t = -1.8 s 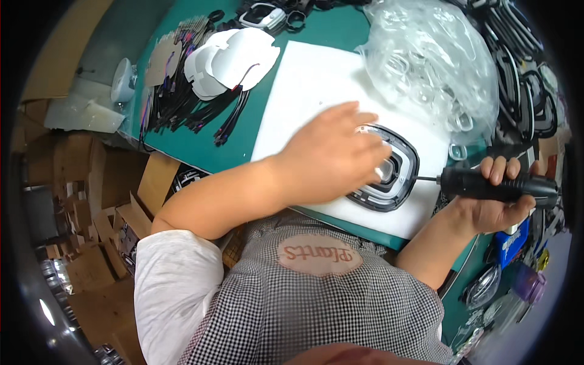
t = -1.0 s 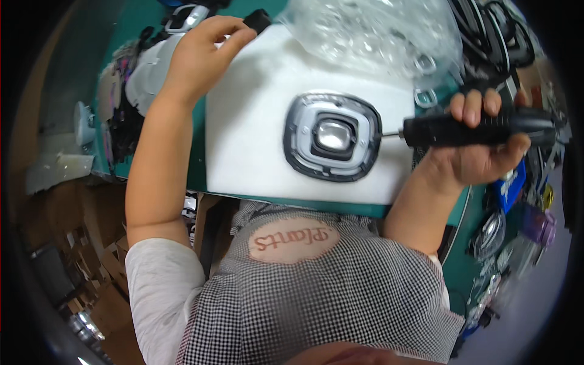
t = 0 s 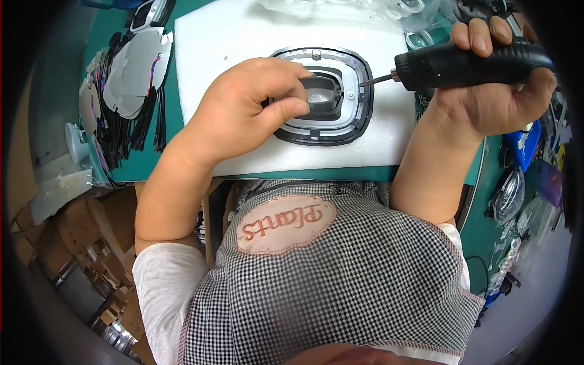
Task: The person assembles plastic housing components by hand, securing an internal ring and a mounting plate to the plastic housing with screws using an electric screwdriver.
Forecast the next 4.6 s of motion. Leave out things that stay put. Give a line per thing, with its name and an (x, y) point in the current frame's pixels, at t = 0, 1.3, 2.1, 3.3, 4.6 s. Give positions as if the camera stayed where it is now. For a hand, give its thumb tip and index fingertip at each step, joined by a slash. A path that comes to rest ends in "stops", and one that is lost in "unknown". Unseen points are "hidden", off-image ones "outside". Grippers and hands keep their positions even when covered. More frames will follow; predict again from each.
black electric screwdriver: (470, 64) (479, 67) (555, 170) (539, 160) (461, 106)
white mounting plate with wires: (146, 62) (158, 48) (141, 66) (212, 68) (325, 95)
left hand: (301, 105)/(297, 100) (179, 60)/(132, 47) (123, 130)/(124, 43) (221, 134)/(201, 41) (302, 135)/(328, 70)

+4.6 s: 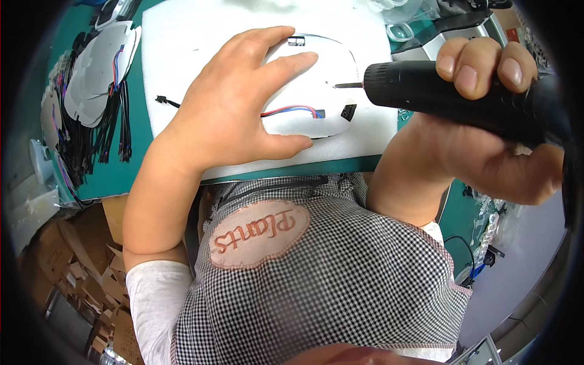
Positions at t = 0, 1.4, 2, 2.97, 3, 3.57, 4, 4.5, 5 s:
black electric screwdriver: (465, 97) (522, 100) (543, 112) (498, 185) (499, 185) (499, 201) (490, 195) (483, 177) (457, 129)
white mounting plate with wires: (306, 86) (320, 82) (305, 85) (311, 87) (310, 87) (295, 88) (295, 88) (295, 88) (302, 87)
left hand: (285, 128)/(317, 57) (284, 129)/(307, 60) (276, 130)/(294, 59) (288, 131)/(312, 53) (288, 130)/(311, 52) (361, 152)/(367, 142) (337, 135)/(342, 158) (287, 116)/(290, 75) (298, 135)/(283, 32)
right hand: (545, 221)/(512, 88) (507, 90)/(523, 82) (529, 109)/(543, 94) (514, 222)/(538, 179) (517, 233)/(541, 185) (530, 280)/(566, 210) unknown

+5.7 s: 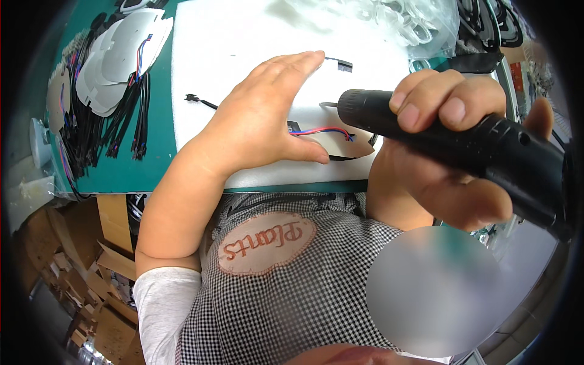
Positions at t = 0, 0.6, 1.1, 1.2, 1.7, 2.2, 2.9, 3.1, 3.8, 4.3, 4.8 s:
black electric screwdriver: (461, 142) (450, 90) (499, 126) (485, 104) (461, 91) (452, 84) (460, 80) (459, 83) (462, 84) (462, 87) (461, 89)
black and gray plastic housing: (328, 111) (325, 109) (132, 104) (87, 178) hidden hidden hidden hidden hidden hidden hidden
white mounting plate with wires: (328, 108) (324, 105) (129, 104) (85, 179) hidden hidden hidden hidden hidden hidden hidden
black and gray plastic housing: hidden hidden hidden hidden hidden hidden hidden hidden (300, 82) (324, 106) (324, 106)
left hand: (315, 145)/(319, 54) (313, 142)/(317, 46) (166, 165)/(76, 121) (107, 205)/(62, 187) (125, 237)/(135, 235) (110, 44)/(108, 30) unknown
right hand: (492, 256)/(553, 112) (523, 135)/(506, 33) (547, 174)/(547, 111) (543, 150)/(538, 89) (521, 113)/(498, 56) (498, 99)/(485, 49) (499, 99)/(476, 44) (498, 101)/(480, 46) (512, 97)/(496, 55) unknown

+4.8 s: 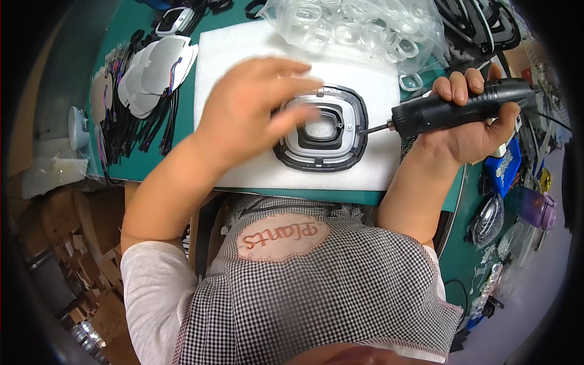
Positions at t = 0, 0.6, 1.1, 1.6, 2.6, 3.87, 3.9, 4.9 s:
clear plastic lens: hidden (321, 39) (322, 119) (326, 124) stops
small black plastic ring: (256, 9) (256, 9) (256, 9) (256, 9) (256, 9) (321, 124) (322, 125) (327, 124)
left hand: (307, 108)/(315, 83) (322, 42)/(317, 30) (313, 112)/(302, 102) (318, 120)/(314, 116) (322, 159)/(333, 129) (299, 140)/(304, 132) (304, 142)/(308, 133) (315, 139)/(310, 134)

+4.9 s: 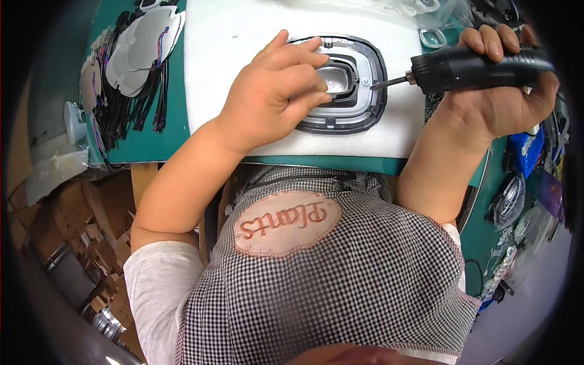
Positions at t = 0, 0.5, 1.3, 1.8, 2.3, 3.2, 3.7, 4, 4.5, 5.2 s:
black electric screwdriver: (481, 68) (489, 74) (518, 107) (549, 185) (544, 164) (514, 135) (488, 104) (480, 86) (474, 78) (475, 79)
white mounting plate with wires: (153, 37) (153, 37) (141, 45) (206, 17) (221, 36) (277, 71) (330, 82) stops
left hand: (322, 96)/(316, 91) (318, 97)/(318, 84) (125, 33)/(116, 24) (191, 80)/(187, 4) (217, 93)/(204, 18) (262, 118)/(272, 57) (311, 123)/(332, 73) (311, 123)/(334, 75) stops

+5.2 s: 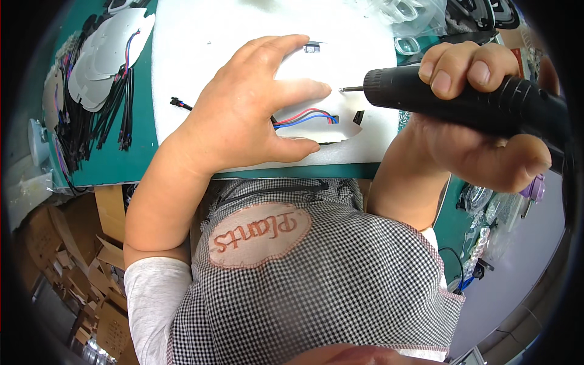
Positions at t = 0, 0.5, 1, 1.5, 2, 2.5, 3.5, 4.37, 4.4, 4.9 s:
black electric screwdriver: (465, 99) (468, 100) (463, 88) (512, 129) (522, 152) (509, 145) (430, 81) (396, 36) (392, 35) (381, 7)
white mounting plate with wires: (314, 92) (313, 91) (311, 91) (316, 92) (322, 94) (317, 93) (306, 91) (304, 92) stops
left hand: (295, 135)/(323, 88) (296, 135)/(323, 88) (293, 135)/(322, 89) (290, 136)/(314, 88) (294, 137)/(321, 90) (292, 138)/(314, 78) (292, 137)/(297, 38) (298, 135)/(292, 39) stops

